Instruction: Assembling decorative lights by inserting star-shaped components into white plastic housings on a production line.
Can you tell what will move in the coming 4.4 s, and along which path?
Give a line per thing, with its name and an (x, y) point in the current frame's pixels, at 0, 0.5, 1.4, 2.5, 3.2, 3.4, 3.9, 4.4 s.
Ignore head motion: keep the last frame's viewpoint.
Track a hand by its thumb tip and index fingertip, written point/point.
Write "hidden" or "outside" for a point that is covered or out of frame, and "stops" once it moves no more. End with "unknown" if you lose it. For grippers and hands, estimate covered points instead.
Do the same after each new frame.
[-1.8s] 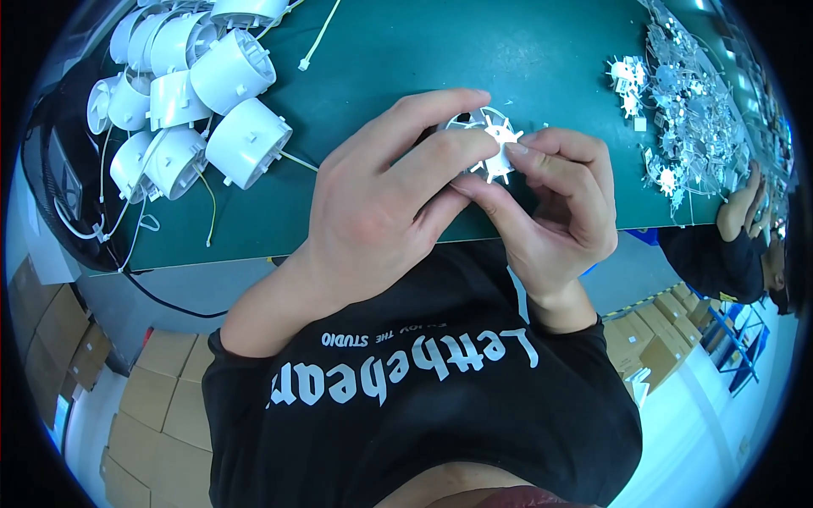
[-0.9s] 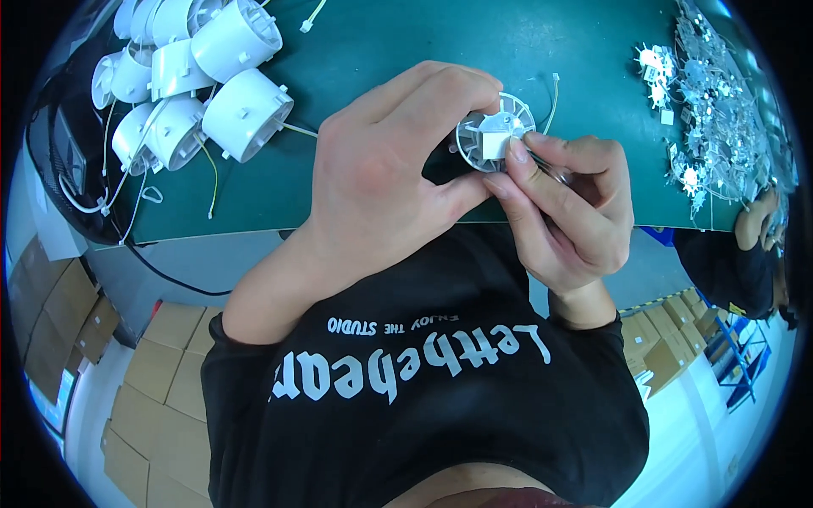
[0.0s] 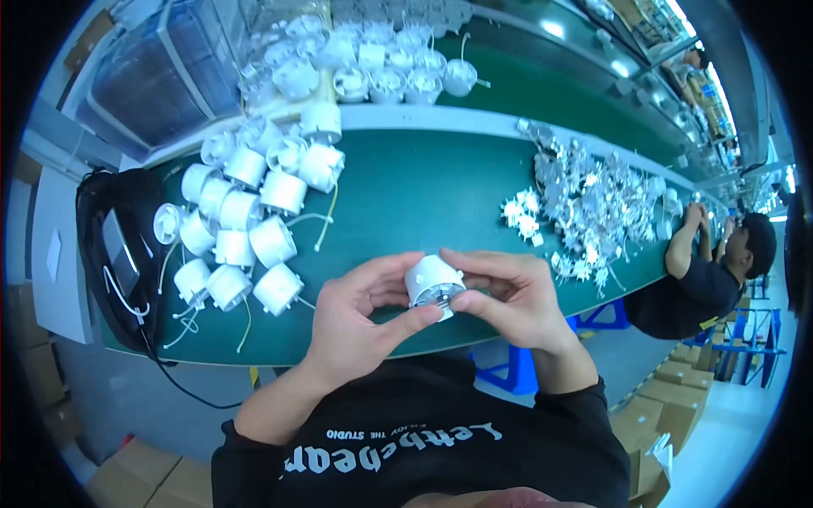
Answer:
white round plastic housing: (433, 284) (532, 27) hidden hidden hidden hidden hidden hidden
white round plastic housing: (459, 77) (459, 77) (383, 171) (402, 304) stops
star-shaped metal component: hidden hidden hidden hidden (520, 208) (469, 248) (453, 283) (416, 301)
left hand: (434, 322)/(421, 255) (444, 325)/(445, 292) (419, 323)/(403, 293) (412, 314)/(415, 278) (423, 307)/(415, 274) (456, 296)/(435, 234) (426, 319)/(422, 266) (418, 328)/(402, 286)
right hand: (456, 302)/(445, 252) (547, 22)/(535, 24) (400, 181)/(382, 146) (442, 320)/(434, 314) (512, 220)/(522, 183) (476, 264)/(486, 219) (448, 318)/(456, 287) (416, 325)/(421, 296)

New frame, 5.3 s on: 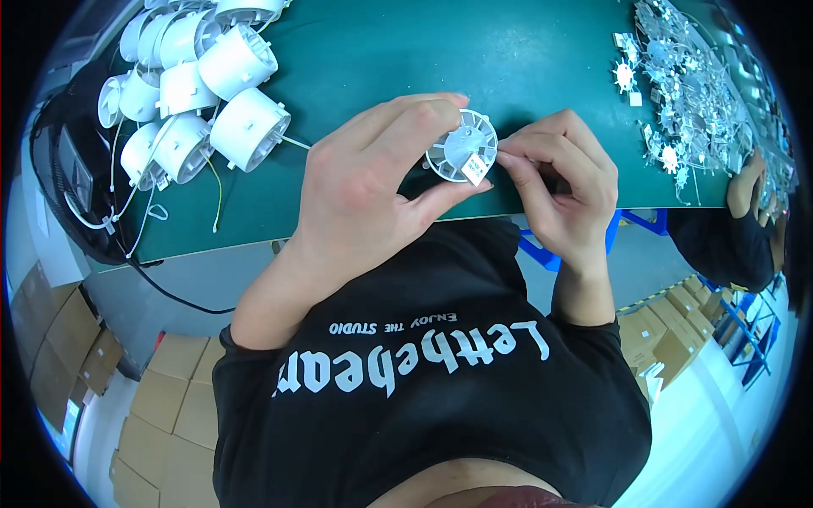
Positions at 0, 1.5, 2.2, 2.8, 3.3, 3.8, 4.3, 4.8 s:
white round plastic housing: (249, 128) (257, 122) (461, 157) (432, 152) (444, 143) (444, 143) (444, 143) (449, 129)
star-shaped metal component: (624, 76) (624, 76) (624, 76) (624, 76) (595, 83) (499, 123) (490, 160) (456, 127)
left hand: (466, 177)/(454, 125) (293, 136)/(279, 106) (458, 176)/(468, 115) (439, 182)/(472, 147) (498, 162)/(540, 108) (521, 152)/(540, 69) (493, 196)/(481, 30) (443, 161)/(443, 73)

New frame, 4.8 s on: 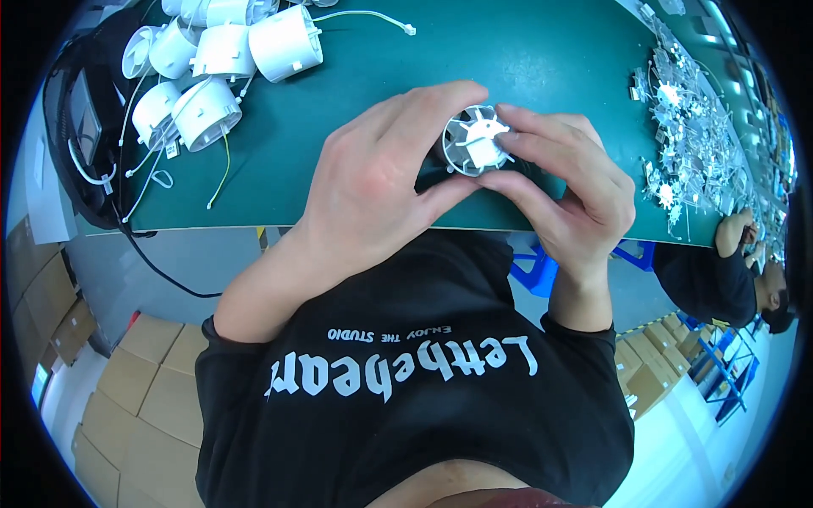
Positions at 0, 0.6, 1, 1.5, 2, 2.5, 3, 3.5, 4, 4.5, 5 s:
white round plastic housing: (474, 141) (469, 143) (468, 143) (509, 155) outside hidden hidden hidden hidden hidden hidden
star-shaped metal component: (484, 138) (470, 132) (472, 137) (529, 178) outside hidden hidden hidden hidden hidden hidden
white round plastic housing: (285, 43) (285, 43) (285, 43) (285, 43) (285, 43) (276, 46) (471, 131) (471, 152) (454, 151) (461, 148) (459, 128)
left hand: (460, 171)/(478, 87) (470, 174)/(467, 123) (470, 173)/(464, 123) (509, 198)/(508, 106) (463, 129)/(429, 42) (325, 80)/(316, 16) (451, 170)/(470, 109) (472, 178)/(476, 82) (460, 175)/(488, 145) (470, 172)/(502, 131) (464, 155)/(497, 105)
right hand: (487, 182)/(505, 132) (485, 185)/(491, 137) (499, 172)/(499, 140) (528, 187)/(526, 128) outside unknown

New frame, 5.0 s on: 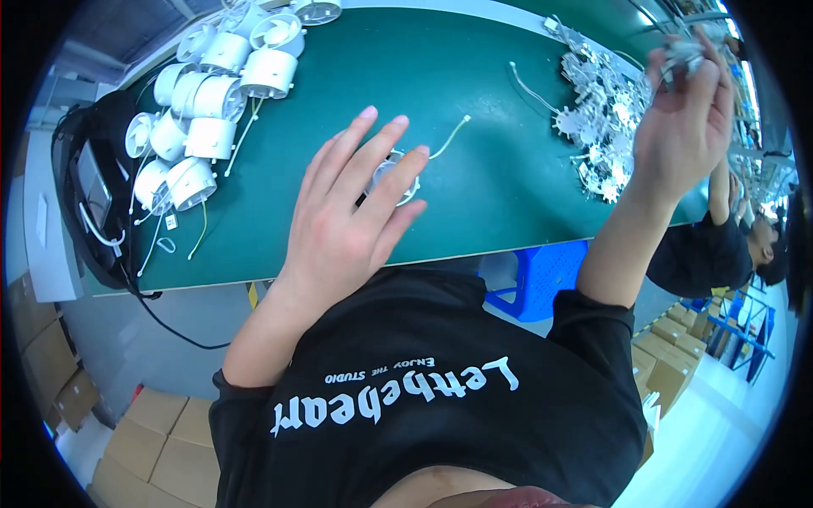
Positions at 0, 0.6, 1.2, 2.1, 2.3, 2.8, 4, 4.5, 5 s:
white round plastic housing: (393, 179) (393, 179) (393, 179) (395, 179) (398, 182) (396, 176) hidden outside hidden
star-shaped metal component: (682, 57) (413, 182) (430, 170) (410, 177) (411, 182) (405, 176) hidden hidden hidden
white round plastic housing: (210, 137) (210, 137) (210, 137) (210, 137) (210, 137) (210, 137) (203, 140) (209, 142) (419, 188)
left hand: (408, 200)/(420, 153) (413, 206)/(404, 158) (397, 190)/(379, 123) (417, 212)/(396, 154) (415, 206)/(395, 163) (413, 207)/(391, 160) (264, 169)/(251, 122) (266, 155)/(228, 144) (419, 181)/(386, 147)
right hand: (709, 74)/(699, 46) (420, 184)/(410, 165) (437, 200)/(440, 155) (429, 204)/(416, 164) (426, 214)/(410, 178) (459, 191)/(449, 172) outside (556, 42)/(519, 10) (418, 233)/(448, 163)

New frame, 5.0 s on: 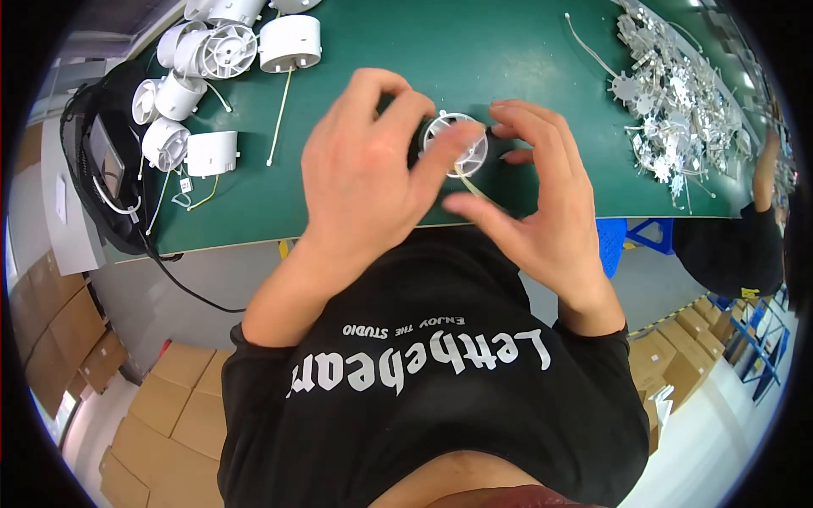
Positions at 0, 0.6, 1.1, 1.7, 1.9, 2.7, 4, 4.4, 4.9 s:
white round plastic housing: (453, 145) (463, 130) (471, 130) hidden hidden (467, 140) (474, 142) (472, 146) (522, 148)
star-shaped metal component: hidden hidden hidden (518, 131) (505, 136) (496, 144) (483, 143) (478, 143) (522, 152)
left hand: (455, 137)/(417, 99) (444, 175)/(469, 108) (467, 160)/(468, 102) (461, 77)/(541, 106) (469, 126)/(509, 104) (467, 173)/(485, 98) (467, 168)/(465, 124) (472, 172)/(463, 126) (504, 182)/(517, 125)
right hand: (452, 195)/(488, 118) (452, 212)/(487, 206) (606, 56)/(615, 32) (553, 135)/(544, 90) (538, 181)/(563, 122) (497, 178)/(510, 135) (486, 181)/(489, 153) (518, 167)/(524, 145) (526, 172)/(532, 109)

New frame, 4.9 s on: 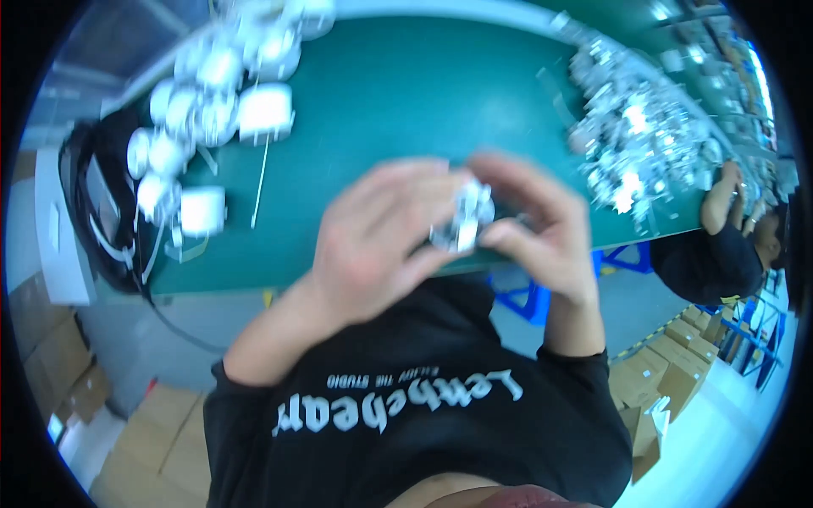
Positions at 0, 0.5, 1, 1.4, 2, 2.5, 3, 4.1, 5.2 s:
white round plastic housing: (460, 216) (423, 49) hidden hidden hidden hidden hidden hidden hidden
star-shaped metal component: (469, 213) (437, 44) hidden hidden hidden hidden hidden hidden hidden
white round plastic housing: (264, 113) (264, 113) (283, 135) (407, 196) (401, 198) (392, 199) hidden (401, 207) (401, 205)
star-shaped metal component: (572, 145) (572, 145) (572, 145) (572, 145) (572, 145) (572, 145) (468, 202) (415, 204) (413, 203)
left hand: (456, 240)/(459, 193) (393, 169)/(355, 106) (297, 158)/(280, 107) (415, 213)/(394, 167) (391, 224)/(414, 165) (405, 216)/(399, 168) (397, 217)/(434, 172) (413, 232)/(401, 184) (409, 226)/(404, 186)
right hand: (475, 230)/(478, 171) (454, 30)/(428, 24) outside (419, 250)/(426, 156) (430, 249)/(440, 239) (545, 147)/(557, 114) (512, 162)/(507, 158) (421, 235)/(424, 200) (414, 235)/(413, 203)

